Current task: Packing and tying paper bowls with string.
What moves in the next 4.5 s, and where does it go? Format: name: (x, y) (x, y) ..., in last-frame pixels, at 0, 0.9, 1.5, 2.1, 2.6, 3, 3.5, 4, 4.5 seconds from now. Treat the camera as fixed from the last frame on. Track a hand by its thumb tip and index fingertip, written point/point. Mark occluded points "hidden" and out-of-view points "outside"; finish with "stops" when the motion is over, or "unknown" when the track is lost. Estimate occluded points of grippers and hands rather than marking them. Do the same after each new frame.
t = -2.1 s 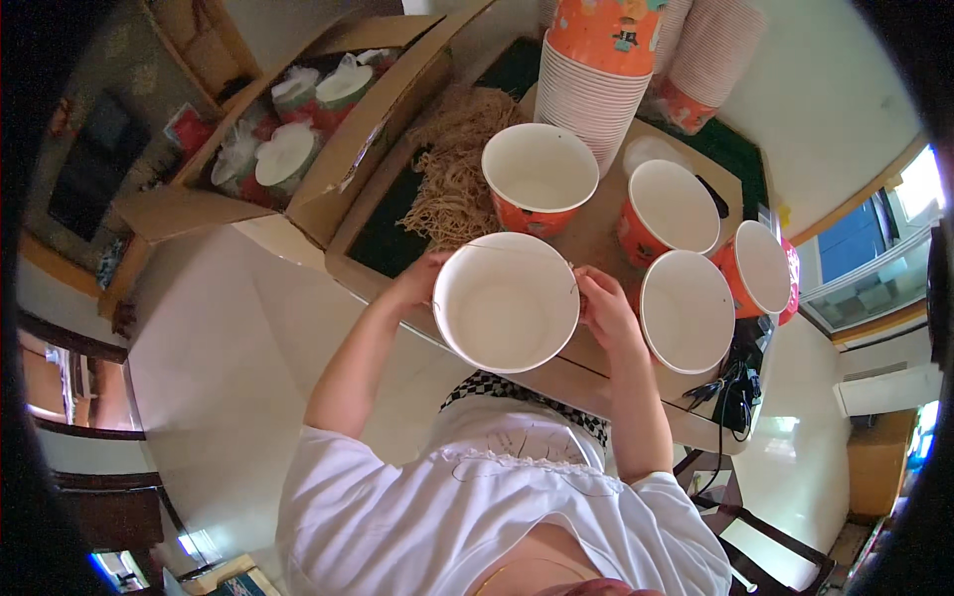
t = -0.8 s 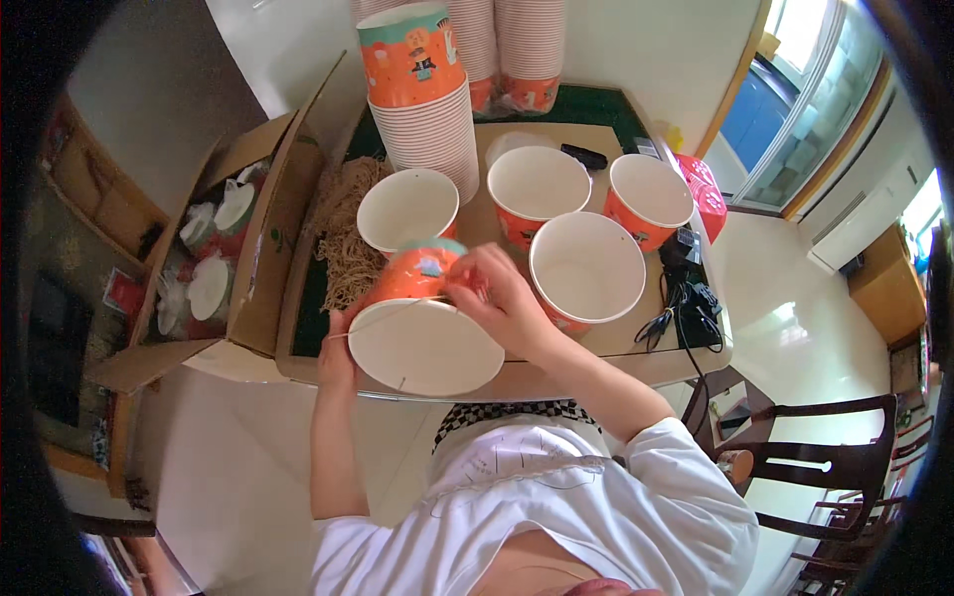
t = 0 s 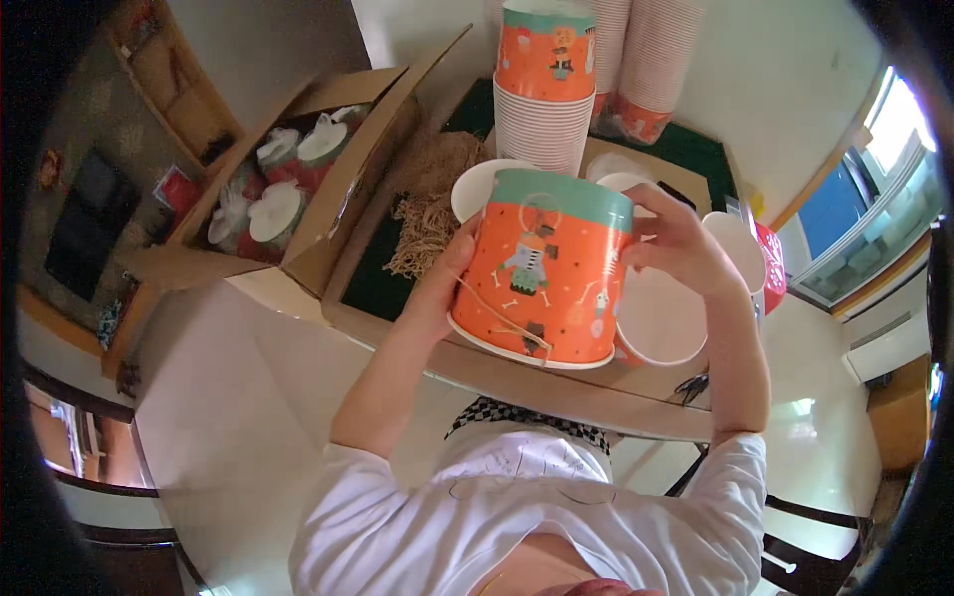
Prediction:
orange paper bowl with string handle: (543, 268) (734, 146) (710, 158) (678, 134) (691, 136) (725, 133) (743, 135) (673, 157) (655, 165)
clear plastic bag: (614, 165) (614, 165) (614, 165) (634, 199) (637, 192) (657, 137) (657, 137) (638, 183) (658, 209)
left hand: (464, 231)/(493, 215) (609, 254)/(619, 243) (605, 275)/(597, 276) (615, 205)/(615, 201) (624, 181)/(619, 179) (717, 230)/(710, 238) (734, 182)/(731, 205) (629, 214)/(621, 209) (641, 232)/(636, 231)
right hand: (622, 248)/(613, 202) (788, 179)/(778, 174) (737, 183)/(738, 173) (719, 145)/(712, 147) (733, 159)/(729, 155) (769, 171)/(760, 158) (785, 177)/(775, 163) (722, 154)/(719, 152) (691, 153)/(694, 155)

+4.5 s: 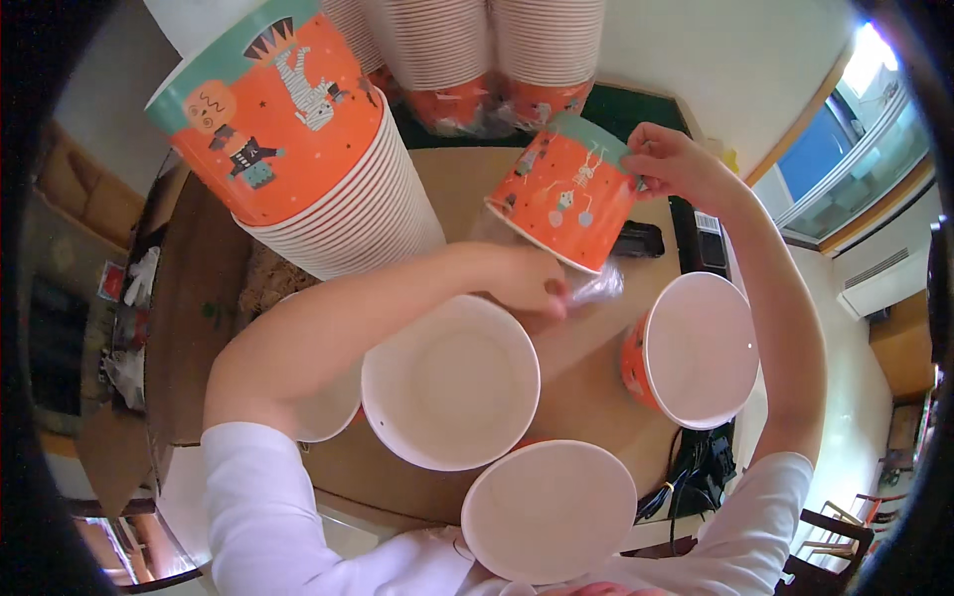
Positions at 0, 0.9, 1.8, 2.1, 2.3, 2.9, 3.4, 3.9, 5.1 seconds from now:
orange paper bowl with string handle: (566, 192) (610, 182) (610, 201) (623, 214) (652, 170) (663, 165) (666, 156) (771, 178) (624, 137)
clear plastic bag: (574, 280) (565, 242) (557, 251) (562, 267) (571, 258) (558, 269) (555, 253) (589, 202) (541, 171)
left hand: (554, 313)/(550, 301) (532, 212)/(531, 213) (524, 196)/(519, 215) (529, 210)/(526, 222) (522, 217)/(520, 227) (545, 221)/(543, 198) (540, 203)/(534, 190) (543, 125)/(557, 134) (518, 118)/(531, 119)
right hand: (627, 161)/(633, 159) (670, 170)/(676, 173) (677, 202)/(683, 198) (696, 202)/(695, 195) (732, 178)/(713, 158) (746, 176)/(726, 148) (764, 172)/(740, 145) (852, 197)/(834, 166) (708, 140)/(705, 143)

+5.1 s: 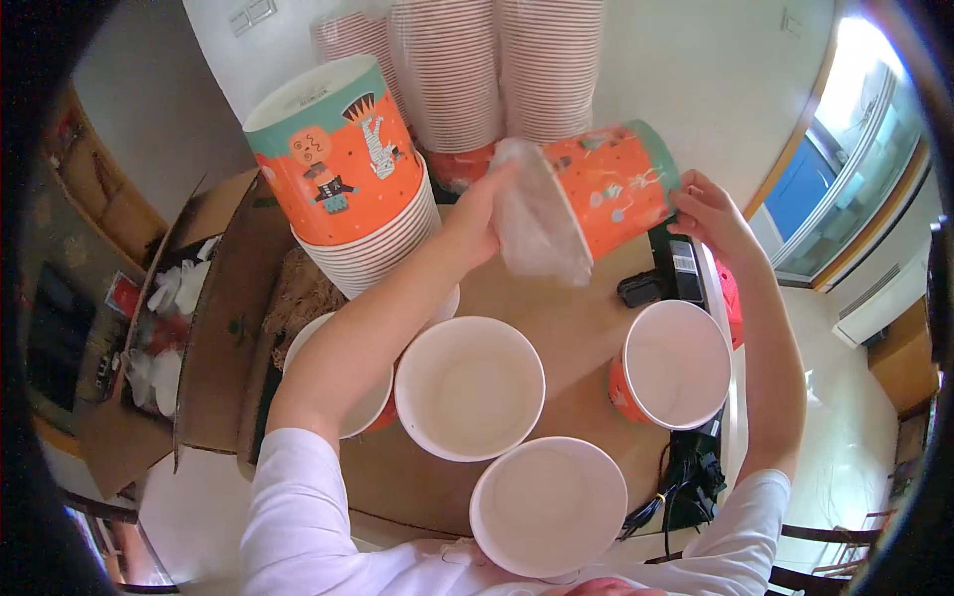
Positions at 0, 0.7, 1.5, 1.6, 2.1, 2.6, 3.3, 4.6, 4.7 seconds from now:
orange paper bowl with string handle: (604, 191) (750, 43) outside outside outside outside outside hidden hidden
clear plastic bag: (537, 221) (580, 254) (473, 466) (418, 445) (405, 525) (230, 413) (301, 407) (376, 538) (373, 543)
left hand: (519, 177)/(529, 178) outside (248, 441)/(284, 371) (279, 490)/(312, 423) (379, 579)/(406, 522) (299, 535)/(294, 463) (365, 513)/(344, 436) (214, 503)/(255, 476) (207, 500)/(247, 479)
right hand: (672, 187)/(671, 190) (651, 143)/(600, 118) (438, 468)/(429, 422) (437, 476)/(419, 433) (455, 564)/(424, 534) outside/(526, 565) outside/(546, 429) (482, 525)/(480, 418) (503, 520)/(493, 415)

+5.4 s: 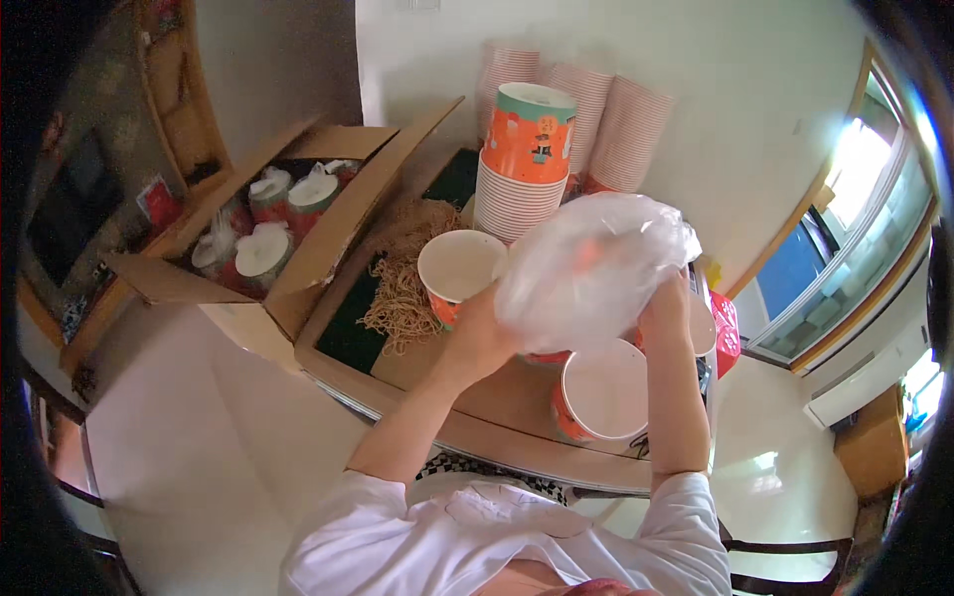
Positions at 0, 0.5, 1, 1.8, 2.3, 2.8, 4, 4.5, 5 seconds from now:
orange paper bowl with string handle: hidden (552, 308) (552, 308) (552, 308) (552, 308) (552, 308) (662, 354) (595, 344) (609, 333)
clear plastic bag: (593, 273) (606, 287) (517, 269) (563, 263) (526, 197) (524, 205) (450, 202) (524, 229) (543, 250)
left hand: (531, 319)/(513, 265) (522, 357)/(507, 271) (441, 258)/(445, 239) (483, 285)/(485, 234) (445, 184)/(441, 154) (486, 231)/(464, 196) (393, 204)/(394, 185) (470, 291)/(460, 231) (519, 351)/(496, 293)
right hand: (641, 253)/(636, 230) (629, 231)/(639, 216) (602, 273)/(600, 248) (643, 222)/(638, 191) (629, 222)/(607, 176) (597, 226)/(595, 199) (700, 246)/(680, 231) (628, 252)/(608, 221) (606, 238)/(584, 210)

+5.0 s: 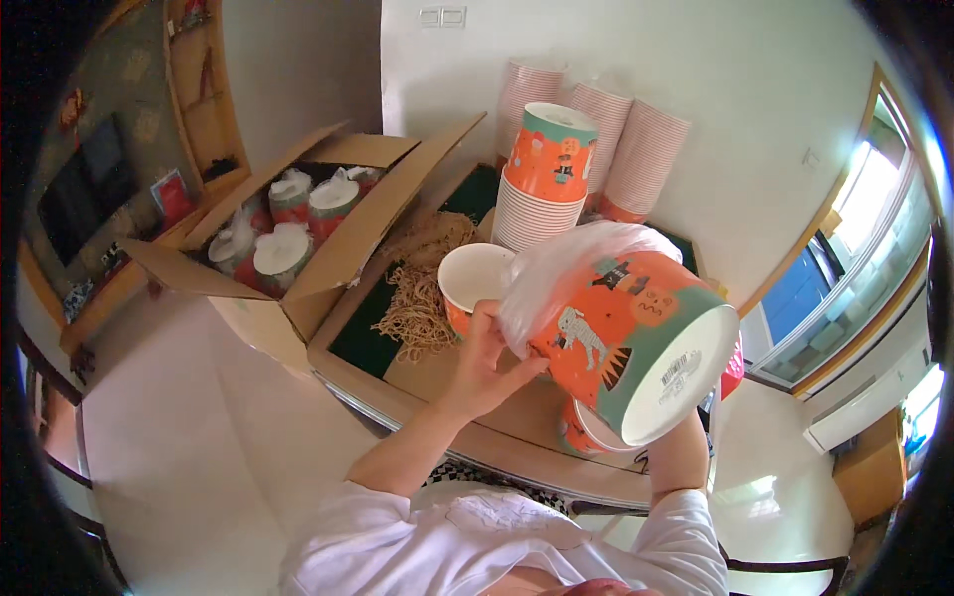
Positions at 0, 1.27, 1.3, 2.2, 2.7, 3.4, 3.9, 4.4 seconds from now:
orange paper bowl with string handle: (629, 343) (525, 208) (524, 208) (533, 250) (613, 259) (648, 261) (644, 241) (607, 272)
clear plastic bag: (566, 265) (595, 303) (594, 303) (605, 328) (600, 339) (602, 328) (624, 294) (594, 301)
left hand: (540, 360)/(521, 304) (417, 244)/(457, 212) (416, 245)/(455, 214) (440, 278)/(474, 260) (533, 308)/(547, 289) (547, 290)/(548, 286) (642, 240)/(628, 195) (613, 269)/(606, 250)
right hand: (626, 257)/(605, 230) (601, 263)/(579, 259) (603, 264)/(582, 260) (609, 306)/(588, 294) (655, 323)/(633, 299) (686, 305)/(667, 287) (663, 248)/(650, 245) (630, 285)/(630, 293)

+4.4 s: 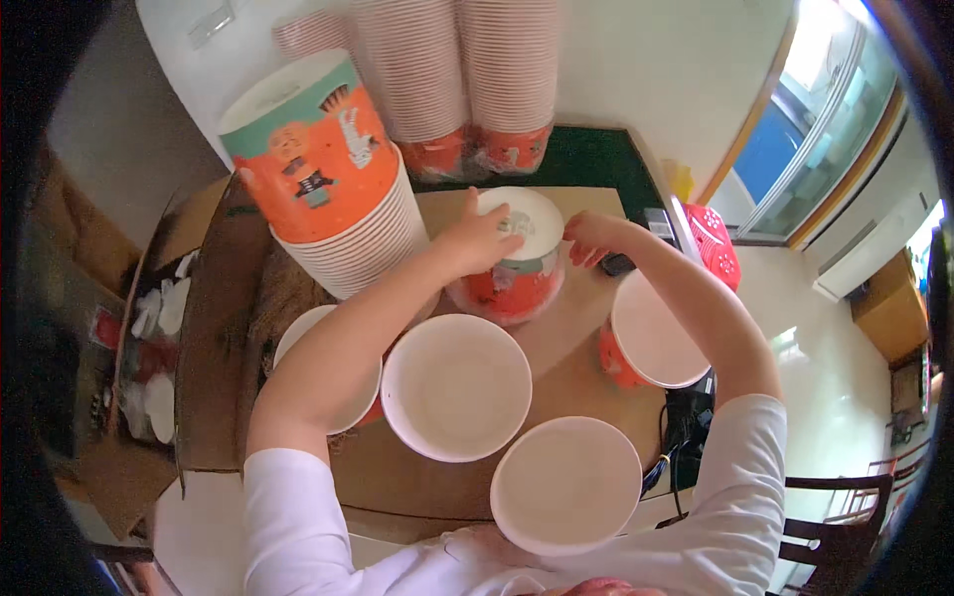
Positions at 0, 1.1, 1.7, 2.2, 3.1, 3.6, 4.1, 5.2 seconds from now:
orange paper bowl with string handle: (511, 250) (535, 195) (553, 206) (563, 240) (552, 270) (557, 278) stops
clear plastic bag: (507, 298) (521, 237) (528, 253) (530, 283) (522, 311) (551, 337) stops
left hand: (519, 242)/(504, 209) (491, 218)/(472, 210) (501, 235)/(495, 228) (524, 232)/(524, 237) (496, 260)/(497, 265) (472, 359)/(474, 320) unknown
right hand: (560, 236)/(564, 244) (572, 215)/(556, 192) (589, 217)/(579, 205) (597, 261)/(592, 241) (571, 303)/(559, 292) (597, 319)/(595, 296) outside (437, 545)/(412, 527)

